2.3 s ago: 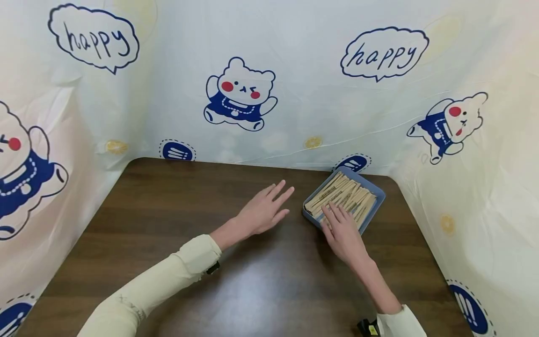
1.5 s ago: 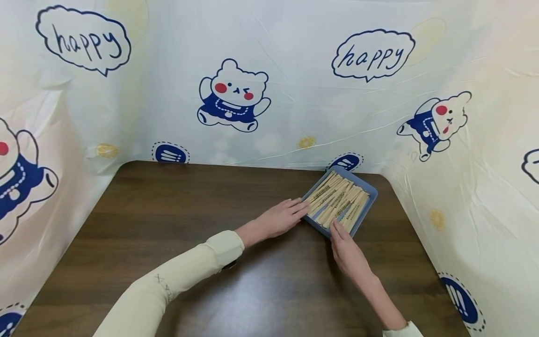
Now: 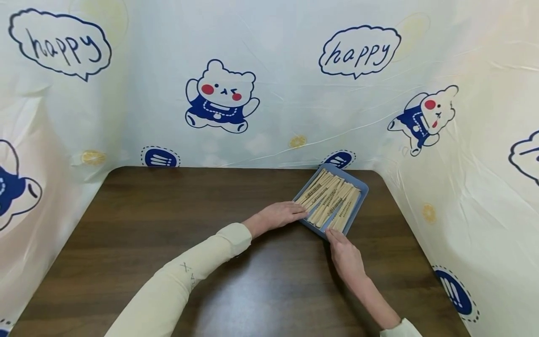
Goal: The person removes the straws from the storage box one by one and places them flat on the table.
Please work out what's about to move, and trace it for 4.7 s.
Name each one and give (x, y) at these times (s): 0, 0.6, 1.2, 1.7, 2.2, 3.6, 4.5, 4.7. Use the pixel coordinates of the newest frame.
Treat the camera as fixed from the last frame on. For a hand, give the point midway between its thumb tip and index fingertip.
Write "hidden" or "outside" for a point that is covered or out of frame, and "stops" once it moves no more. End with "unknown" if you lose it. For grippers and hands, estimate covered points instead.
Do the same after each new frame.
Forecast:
blue plastic tray of straws: (330, 201) (319, 201) (302, 203) (288, 203) (277, 204) (264, 209) stops
left hand: (293, 216) (285, 220) (271, 227) (260, 232) (252, 237) (234, 247) stops
right hand: (322, 237) (315, 239) (303, 243) (294, 246) (286, 247) (276, 249) (267, 212) (266, 205)

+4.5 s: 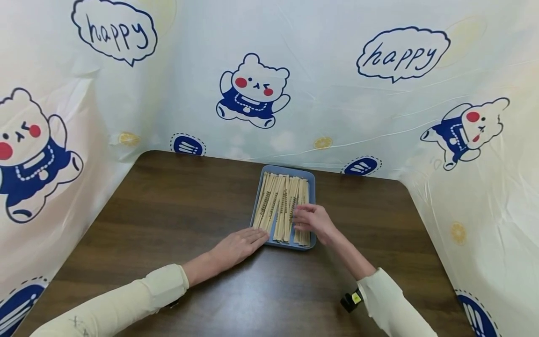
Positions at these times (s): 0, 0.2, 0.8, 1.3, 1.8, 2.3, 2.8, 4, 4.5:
paper-wrapped straw: hidden hidden hidden (286, 207) (286, 207) (291, 207) (312, 200) (341, 217) (342, 217)
right hand: (287, 210) (287, 203) (283, 200) (279, 203) (282, 205) (285, 203) (306, 194) (333, 213) (336, 212)

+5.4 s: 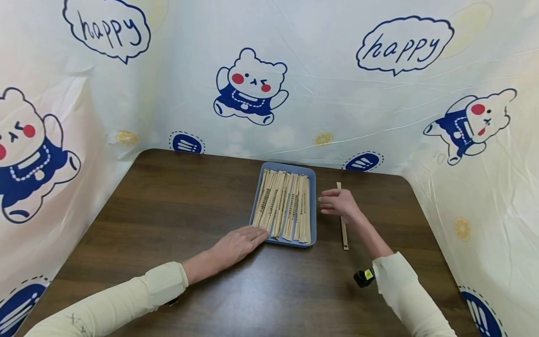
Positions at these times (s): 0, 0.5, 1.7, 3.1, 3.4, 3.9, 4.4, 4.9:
paper-wrapped straw: hidden hidden (295, 206) (299, 202) (308, 200) (327, 202) (342, 211) (346, 213)
right hand: (314, 197) (298, 195) (289, 202) (293, 199) (301, 194) (320, 197) (335, 206) (338, 210)

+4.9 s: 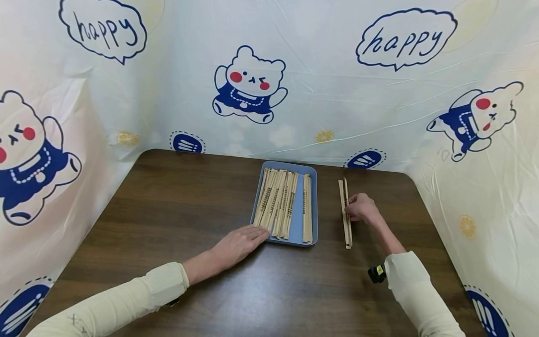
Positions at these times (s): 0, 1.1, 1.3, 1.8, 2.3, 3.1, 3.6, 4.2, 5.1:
right hand: (340, 208) (339, 208) (336, 202) (323, 192) (307, 188) (287, 194) (287, 196) (285, 196) (288, 201)

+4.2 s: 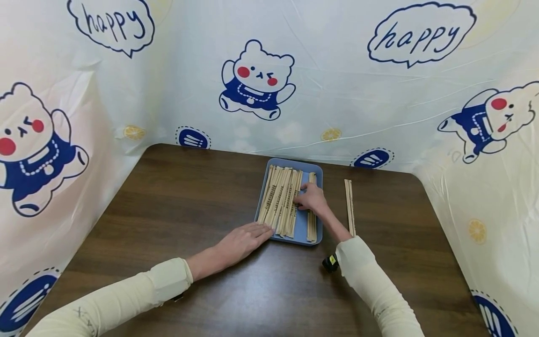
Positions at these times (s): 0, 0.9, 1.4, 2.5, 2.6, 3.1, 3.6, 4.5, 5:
paper-wrapped straw: (296, 202) (297, 203) (299, 203) (326, 196) (332, 197) (353, 207) (358, 212) stops
right hand: (290, 194) (294, 199) (294, 198) (320, 187) (326, 188) (345, 199) (350, 204) (351, 206) (341, 196)

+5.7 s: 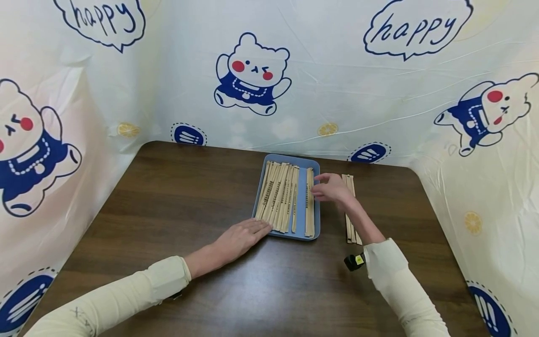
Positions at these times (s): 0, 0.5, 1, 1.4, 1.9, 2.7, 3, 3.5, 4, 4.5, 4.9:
paper-wrapped straw: (308, 201) (308, 201) (307, 201) (301, 201) (300, 200) (300, 199) (301, 199) (314, 193) (340, 197) (358, 206) (360, 210)
right hand: (306, 185) (299, 188) (298, 189) (298, 196) (297, 194) (293, 195) (294, 194) (307, 185) (333, 188) (350, 198) (352, 202)

